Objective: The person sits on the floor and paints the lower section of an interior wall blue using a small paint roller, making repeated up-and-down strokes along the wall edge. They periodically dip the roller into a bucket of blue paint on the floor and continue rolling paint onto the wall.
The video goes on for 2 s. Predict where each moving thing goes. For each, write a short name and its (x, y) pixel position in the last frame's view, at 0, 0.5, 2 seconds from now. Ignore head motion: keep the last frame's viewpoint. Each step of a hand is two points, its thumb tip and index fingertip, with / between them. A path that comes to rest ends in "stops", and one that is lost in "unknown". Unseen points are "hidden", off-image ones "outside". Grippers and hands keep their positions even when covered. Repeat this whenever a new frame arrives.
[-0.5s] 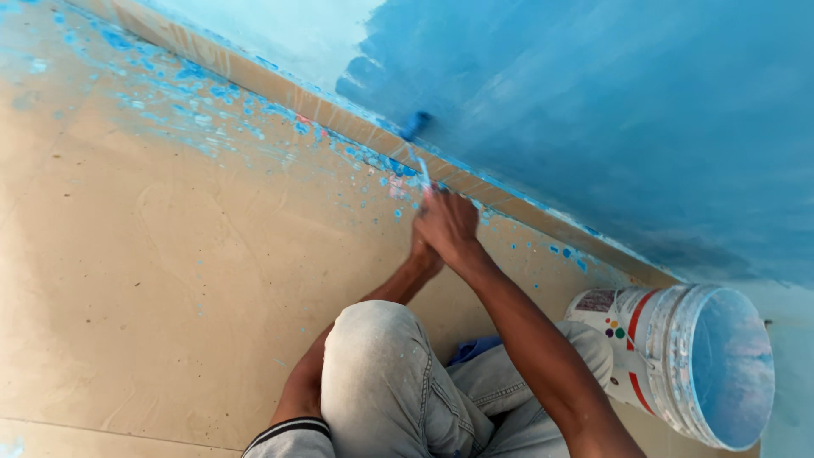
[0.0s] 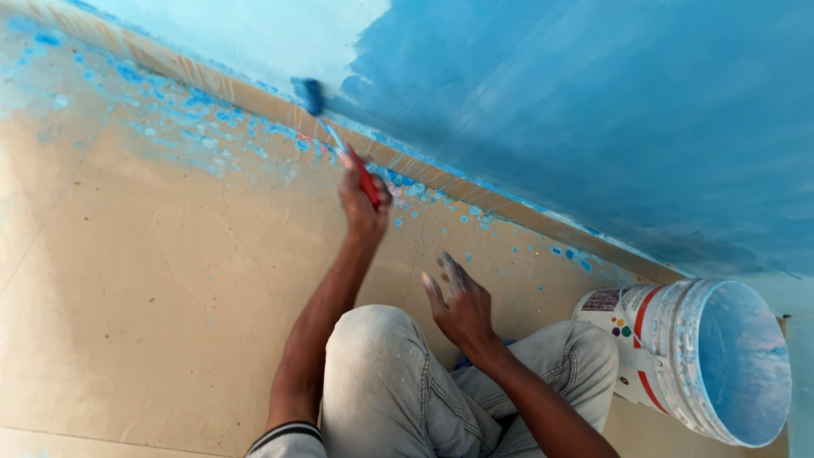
small paint roller with red handle: (338, 140) (315, 132) (263, 106)
left hand: (346, 150)/(371, 151) (321, 136)/(351, 140) (268, 111)/(299, 106)
right hand: (428, 281)/(444, 254) (495, 348)/(516, 322) (510, 361)/(534, 334)

